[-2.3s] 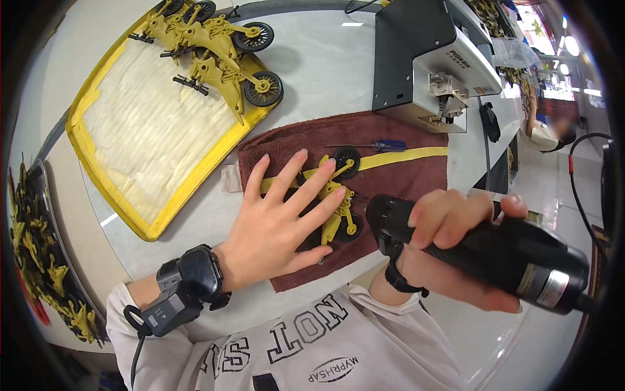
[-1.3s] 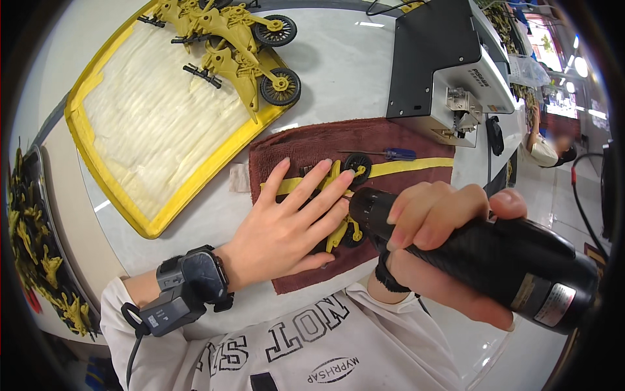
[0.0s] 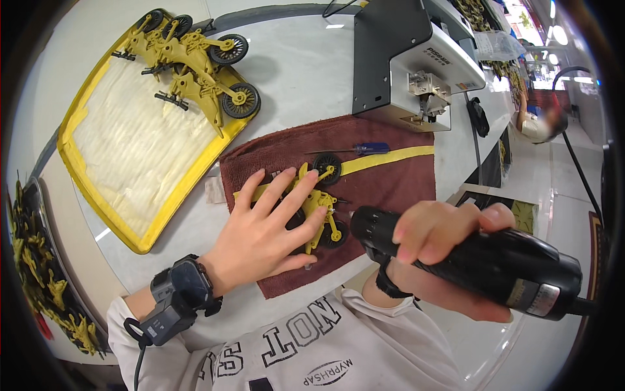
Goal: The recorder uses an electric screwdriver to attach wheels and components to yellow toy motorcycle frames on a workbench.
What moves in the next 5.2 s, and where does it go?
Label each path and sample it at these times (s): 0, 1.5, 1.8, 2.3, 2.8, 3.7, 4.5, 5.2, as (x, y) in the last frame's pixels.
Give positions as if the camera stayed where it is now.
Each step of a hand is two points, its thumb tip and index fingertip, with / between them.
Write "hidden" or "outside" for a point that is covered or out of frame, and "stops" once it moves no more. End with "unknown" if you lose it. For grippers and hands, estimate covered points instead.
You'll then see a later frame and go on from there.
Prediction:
black electric screwdriver: (474, 259) (489, 188) (472, 159) (549, 190) (463, 307) (539, 242) (454, 289) (437, 296)
left hand: (310, 259)/(318, 213) (310, 258)/(319, 210) (311, 260)/(320, 212) (310, 261)/(320, 213) (307, 260)/(321, 209) (309, 258)/(324, 209) (309, 259)/(321, 207) (304, 256)/(297, 248)
right hand: (493, 334)/(495, 203) (528, 275)/(486, 109) (514, 248)/(449, 113) (585, 264)/(582, 146) (477, 371)/(501, 277) (543, 334)/(581, 209) (500, 344)/(520, 255) (484, 351)/(492, 258)

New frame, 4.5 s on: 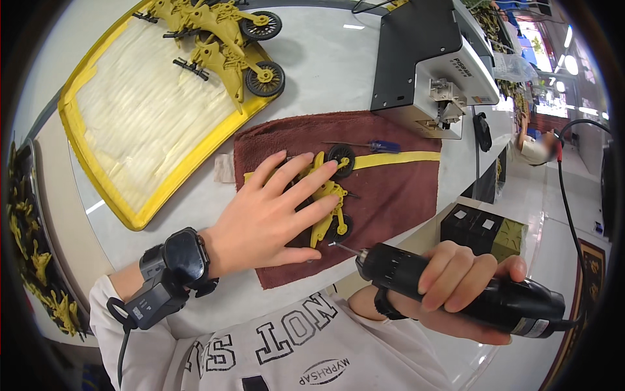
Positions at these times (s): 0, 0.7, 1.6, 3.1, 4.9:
black electric screwdriver: (464, 288) (450, 293) (476, 295) (445, 309) (474, 221)
yellow toy motorcycle: (327, 195) (325, 195) (309, 196) (325, 196) hidden
left hand: (314, 251)/(334, 199) (310, 248)/(305, 239) (304, 245)/(305, 237) (309, 254)/(339, 204) (177, 312)/(145, 254)
right hand: (502, 343)/(527, 258) (489, 348)/(506, 257) (486, 349)/(504, 261) (459, 382)/(492, 288) (493, 241)/(488, 183)

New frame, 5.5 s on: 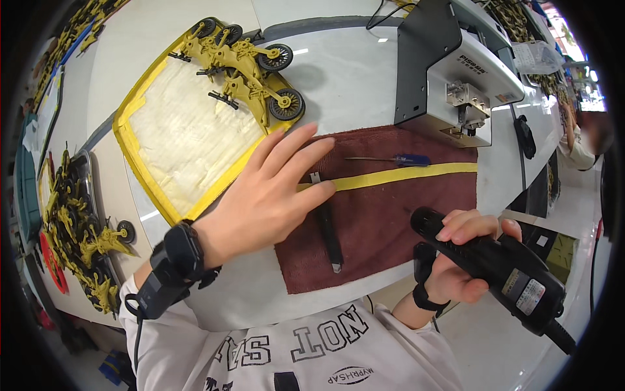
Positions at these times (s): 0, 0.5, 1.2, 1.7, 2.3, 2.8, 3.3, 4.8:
black electric screwdriver: (491, 264) (491, 271) (499, 253) (495, 255) (494, 243) (498, 247) (496, 249) (565, 143)
yellow toy motorcycle: (237, 56) (237, 56) (237, 56) (237, 56) (237, 56) (233, 72) (226, 107) (348, 213)
left hand: (301, 203)/(325, 187) (303, 197)/(325, 186) (304, 191)/(321, 185) (303, 195)/(315, 188) (199, 133)/(167, 57) (214, 65)/(226, 57) (242, 138)/(241, 100) (339, 268)/(358, 206)
right hand: (483, 303)/(514, 215) (493, 312)/(514, 224) (521, 281)/(520, 213) (515, 282)/(513, 211) (516, 270)/(515, 201) (517, 271)/(513, 203) (518, 270)/(513, 204) (605, 185)/(566, 97)

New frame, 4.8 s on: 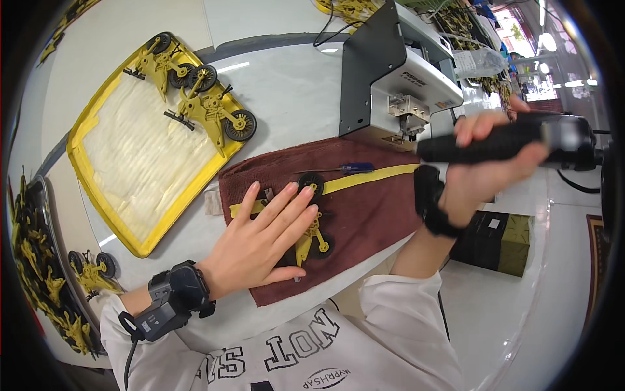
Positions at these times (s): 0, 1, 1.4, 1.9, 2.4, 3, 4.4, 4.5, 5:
black electric screwdriver: (508, 142) (459, 224) (409, 241) (458, 253) (493, 173) (443, 186) (438, 283) (440, 279) (432, 245)
left hand: (305, 276)/(316, 215) (305, 271)/(318, 218) (305, 269)/(295, 235) (301, 268)/(309, 226) (300, 266)/(316, 214) (304, 270)/(319, 215) (297, 261)/(311, 202) stops
right hand: (551, 171)/(510, 103) (520, 271)/(494, 151) (445, 327)/(424, 175) (513, 310)/(501, 204) (548, 200)/(507, 117) (484, 253)/(446, 120) (448, 359)/(471, 248) (452, 356)/(472, 243) (463, 321)/(459, 198)

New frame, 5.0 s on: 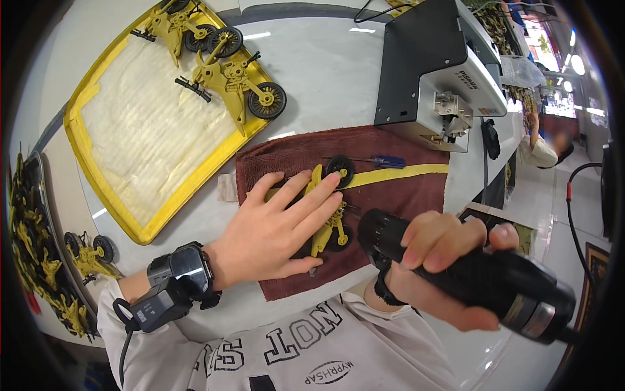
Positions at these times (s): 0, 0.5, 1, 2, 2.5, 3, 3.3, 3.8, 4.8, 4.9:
black electric screwdriver: (469, 272) (466, 250) (545, 161) (425, 326) (548, 170) (459, 329) (452, 322) (449, 316) (450, 193) (450, 194)
yellow toy motorcycle: (327, 210) (327, 211) (328, 212) (325, 211) (330, 212) (328, 211) (328, 211) (327, 210) (37, 227) (37, 227)
right hand: (480, 349)/(506, 229) (473, 328)/(489, 216) (596, 199)/(574, 137) (394, 384)/(426, 304) (590, 192)/(570, 136) (460, 390)/(502, 314) (441, 375)/(479, 301) (416, 364)/(449, 287) (466, 188)/(458, 171) (469, 189)/(460, 171)

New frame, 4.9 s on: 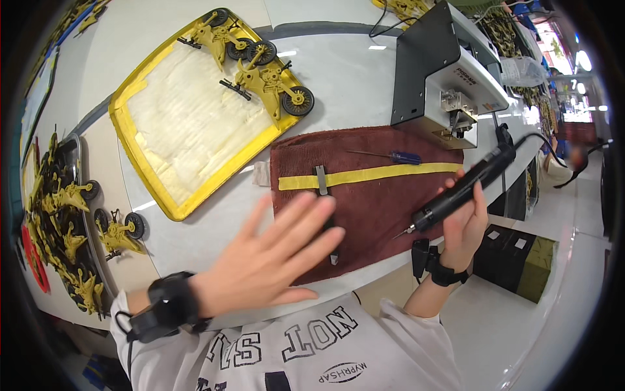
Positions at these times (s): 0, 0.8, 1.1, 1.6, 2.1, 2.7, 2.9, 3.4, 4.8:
black electric screwdriver: (464, 189) (492, 240) (484, 230) (485, 232) (492, 208) (492, 214) (491, 213) (489, 212) (464, 205)
yellow toy motorcycle: (263, 82) (263, 82) (263, 80) (396, 256) (397, 255) (346, 203) (341, 204) (348, 207) (346, 206)
left hand: (308, 290)/(332, 228) (277, 168)/(258, 71) (276, 120)/(255, 60) (320, 238)/(345, 211) (373, 273)/(407, 228) (318, 210)/(330, 165) (310, 204)/(325, 191) (333, 245)/(355, 185) (337, 254)/(339, 215)
right hand: (480, 182)/(472, 167) (521, 248)/(516, 207) (510, 240)/(502, 194) (512, 244)/(504, 197) (497, 202)/(494, 167) (510, 213)/(499, 177) (511, 213)/(498, 177) (511, 213)/(499, 175) (465, 270)/(458, 146)

